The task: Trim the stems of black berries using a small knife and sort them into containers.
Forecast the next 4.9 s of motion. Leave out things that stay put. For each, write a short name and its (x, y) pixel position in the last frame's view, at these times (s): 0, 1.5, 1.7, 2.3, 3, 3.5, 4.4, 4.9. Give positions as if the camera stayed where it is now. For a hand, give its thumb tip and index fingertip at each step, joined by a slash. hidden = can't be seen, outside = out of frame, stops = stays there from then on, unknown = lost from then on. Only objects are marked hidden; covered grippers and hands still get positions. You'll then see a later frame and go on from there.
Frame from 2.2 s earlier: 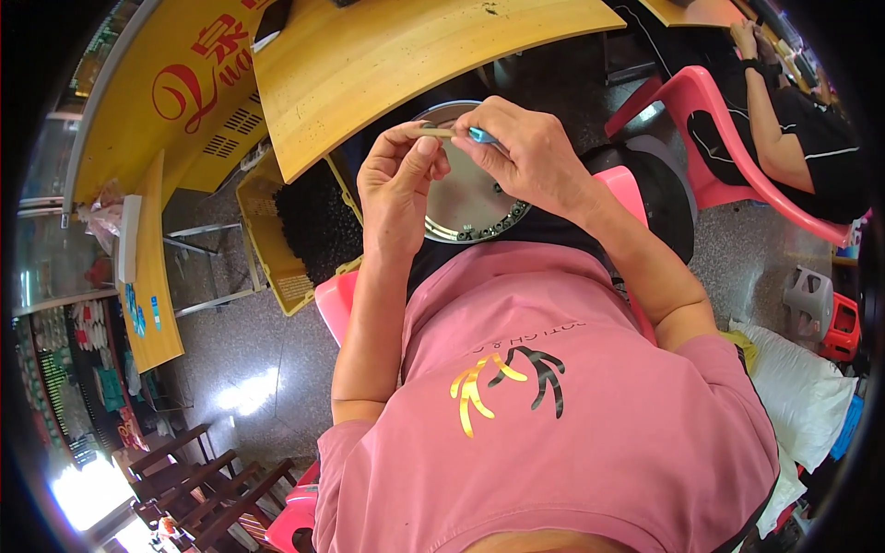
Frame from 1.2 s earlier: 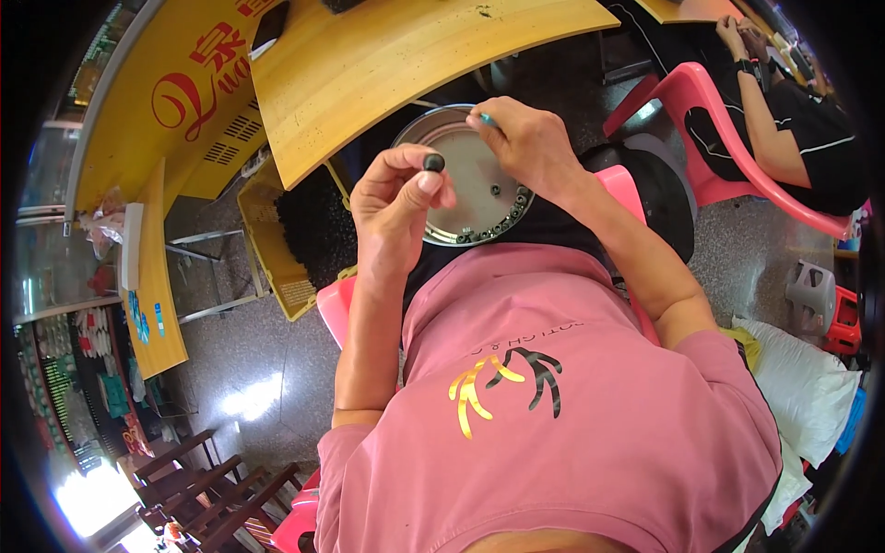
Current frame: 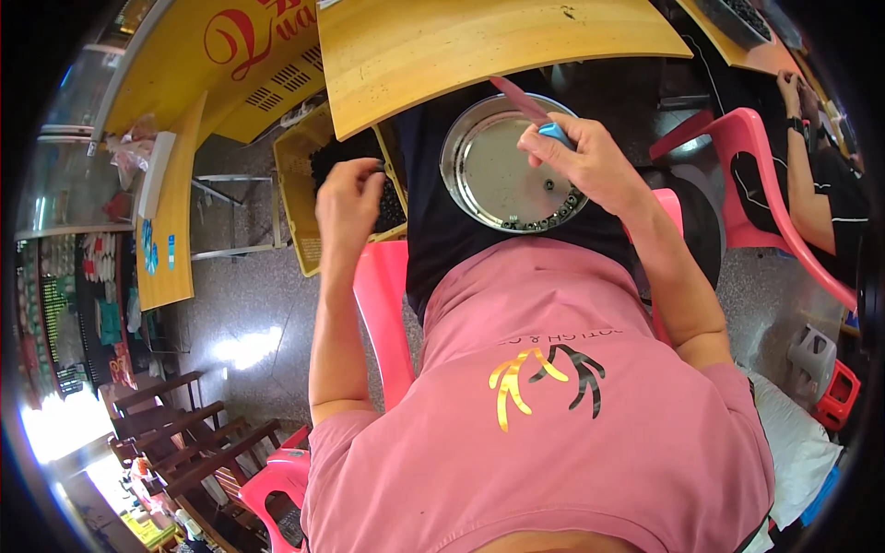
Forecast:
small knife with blue handle: (543, 122) (560, 107) (560, 108) (570, 105) (553, 112) (533, 130) (582, 90) (600, 81)
left hand: (377, 173)/(371, 162) (532, 141)/(526, 115) (532, 140)/(523, 115) (527, 142)/(524, 124) (513, 133)/(514, 122) (511, 132)/(509, 119) (407, 156)/(407, 146) (578, 170)/(573, 160)
right hand: (527, 139)/(526, 151) (537, 125)/(531, 135) (535, 124)/(530, 136) (544, 114)/(536, 130) (533, 124)/(533, 125) (538, 137)/(539, 123) (572, 98)/(576, 91) (588, 87)/(588, 83)

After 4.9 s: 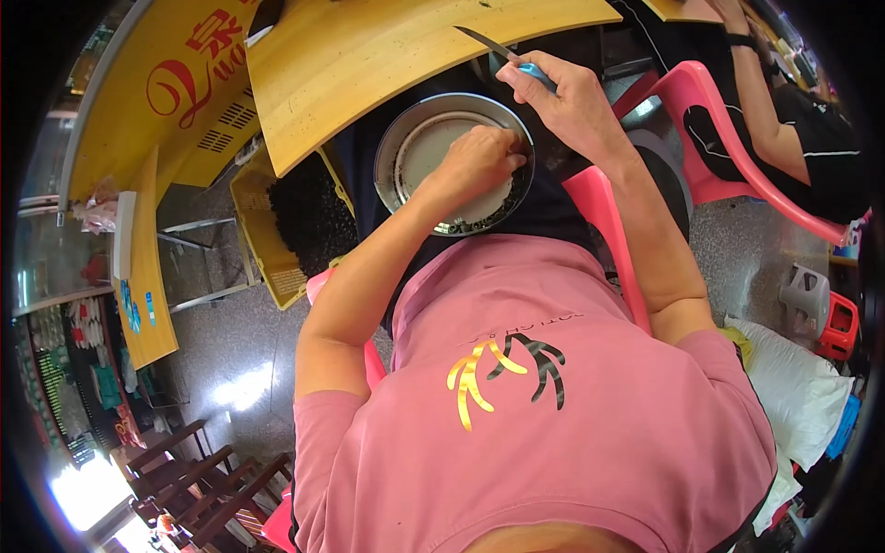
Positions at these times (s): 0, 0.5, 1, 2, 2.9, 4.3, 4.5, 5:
small knife with blue handle: (521, 65) (514, 68) (512, 71) (491, 91) (461, 121) (499, 85) stops
black berry: hidden hidden (495, 156) (460, 127) (436, 117) hidden hidden hidden
left hand: (521, 159)/(515, 150) (508, 181)/(507, 172) (501, 168)/(496, 155) (470, 137)/(458, 125) (435, 126)/(434, 120) (424, 180)/(431, 168) (499, 194)/(507, 182) (490, 191)/(496, 179)
right hand: (508, 75)/(512, 70) (500, 78)/(504, 78) (499, 80)/(501, 85) (464, 113)/(461, 115) (460, 129)/(466, 115) (488, 93)/(496, 85) (489, 97)/(497, 89) (486, 98)/(494, 96)

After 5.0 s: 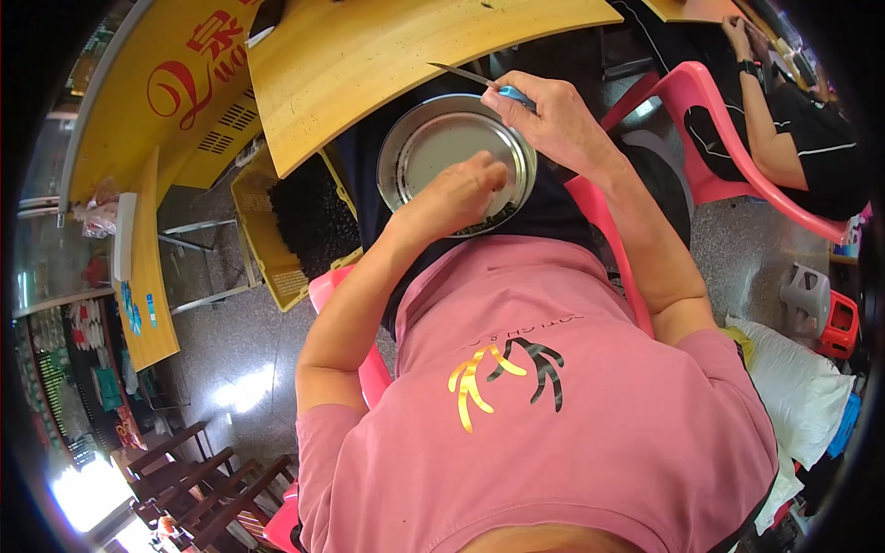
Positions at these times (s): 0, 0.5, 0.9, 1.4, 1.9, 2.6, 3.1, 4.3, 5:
small knife with blue handle: (499, 88) (493, 89) (502, 82) (494, 88) (497, 85) (458, 123) (459, 125) (501, 84) (497, 88)
black berry: hidden (463, 128) (461, 115) (451, 120) (456, 120) (431, 119) (431, 122) hidden hidden
left hand: (493, 192)/(499, 180) (471, 139)/(449, 85) (469, 135)/(451, 112) (459, 137)/(449, 115) (462, 133)/(455, 114) (431, 129)/(427, 116) (433, 131)/(428, 116) (500, 207)/(509, 192) (453, 128)/(442, 107)
right hand: (489, 99)/(497, 97) (466, 114)/(467, 106) (467, 105)/(463, 91) (461, 112)/(460, 100) (463, 111)/(462, 99) (459, 130)/(459, 112) (463, 129)/(458, 113) (490, 94)/(495, 80) (479, 102)/(476, 106)

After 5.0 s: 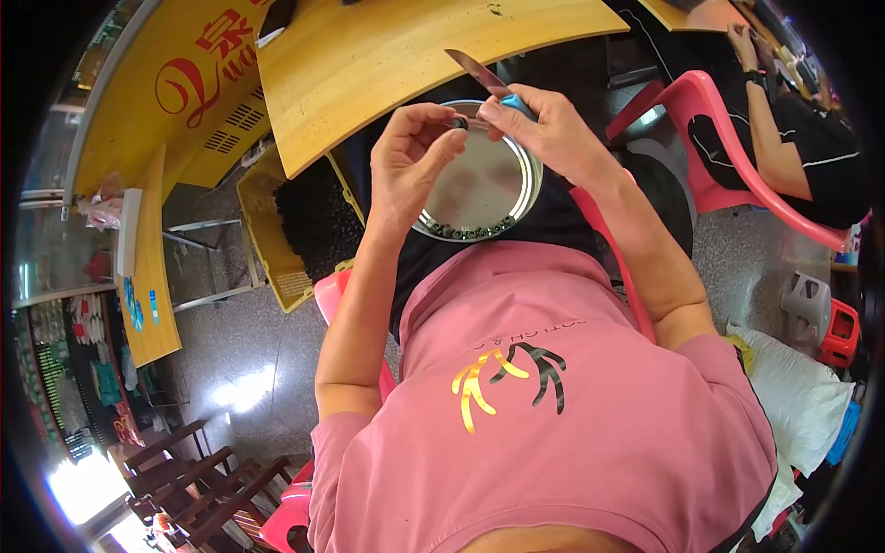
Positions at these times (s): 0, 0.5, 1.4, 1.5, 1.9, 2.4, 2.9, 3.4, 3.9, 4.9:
small knife with blue handle: (505, 95) (496, 102) (506, 98) (506, 98) (500, 99) (471, 125) (471, 124) (473, 120) (493, 106) (505, 93)
black berry: (460, 123) (462, 121) (467, 124) (467, 124) (468, 121) (445, 117) (445, 118) (438, 126) (469, 141) hidden
left hand: (461, 134)/(451, 113) (469, 139)/(458, 115) (469, 138)/(464, 118) (469, 137)/(464, 118) (469, 134)/(465, 119) (442, 127)/(442, 120) (442, 128)/(445, 120) (441, 137)/(443, 127) (465, 151)/(466, 139) (480, 219)/(491, 208)
right hand: (487, 109)/(483, 113) (473, 118)/(469, 129) (478, 120)/(472, 122) (478, 118)/(472, 122) (479, 115)/(473, 117) (470, 132)/(473, 118) (474, 127)/(474, 117) (479, 124)/(478, 114) (474, 124)/(473, 124) (490, 106)/(486, 107)

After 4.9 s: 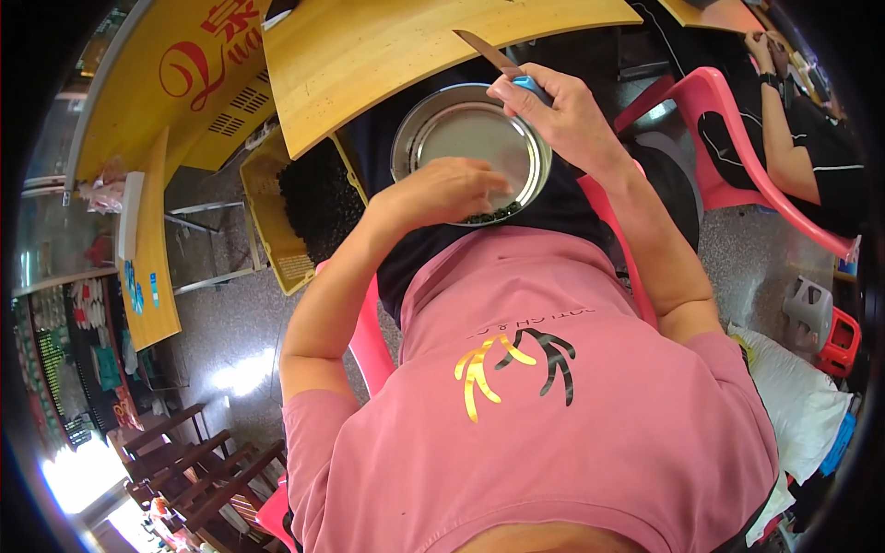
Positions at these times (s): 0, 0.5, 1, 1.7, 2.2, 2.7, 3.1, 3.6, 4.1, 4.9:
black berry: hidden (513, 196) (487, 110) (477, 101) (483, 103) (439, 111) hidden hidden hidden hidden
left hand: (487, 203)/(499, 192) (509, 200)/(515, 187) (488, 118)/(487, 97) (480, 108)/(476, 89) (484, 110)/(485, 98) (431, 121)/(428, 110) (207, 131)/(192, 127) (510, 205)/(515, 197) (514, 203)/(514, 200) (488, 121)/(479, 98)
right hand: (502, 88)/(497, 90) (503, 86)/(499, 92) (493, 89)/(488, 96) (491, 95)/(487, 99) (497, 88)/(492, 101) (495, 103)/(493, 111) (509, 85)/(507, 95) (506, 84)/(504, 96) stops

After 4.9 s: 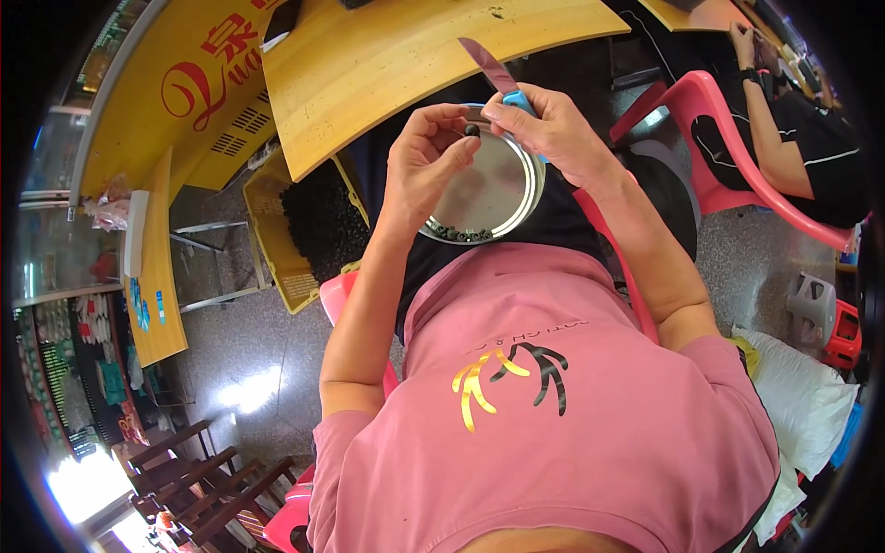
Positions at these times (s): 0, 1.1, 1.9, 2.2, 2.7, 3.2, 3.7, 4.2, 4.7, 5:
small knife with blue handle: (512, 91) (490, 109) (479, 126) (493, 111) (502, 113) (508, 103) (505, 104) (502, 107) (496, 105) (502, 100)
black berry: (472, 130) (459, 122) (448, 123) (476, 146) (465, 141) hidden hidden hidden hidden hidden
black berry: hidden hidden hidden hidden hidden hidden hidden hidden (455, 126) (470, 116)
left hand: (480, 141)/(470, 119) (461, 131)/(459, 122) (450, 133)/(448, 120) (466, 148)/(468, 136) (459, 153)/(456, 138) (276, 162)/(265, 145) (444, 223)/(444, 217) (466, 233)/(461, 226) (446, 126)/(451, 123) (455, 119)/(458, 112)
right hand: (491, 109)/(489, 117) (484, 118)/(480, 109) (484, 129)/(476, 114) (485, 121)/(487, 105) (481, 127)/(479, 136) (488, 114)/(488, 124) (483, 119)/(484, 132) (481, 121)/(480, 131) (474, 125)/(473, 125) (476, 129)/(474, 115)

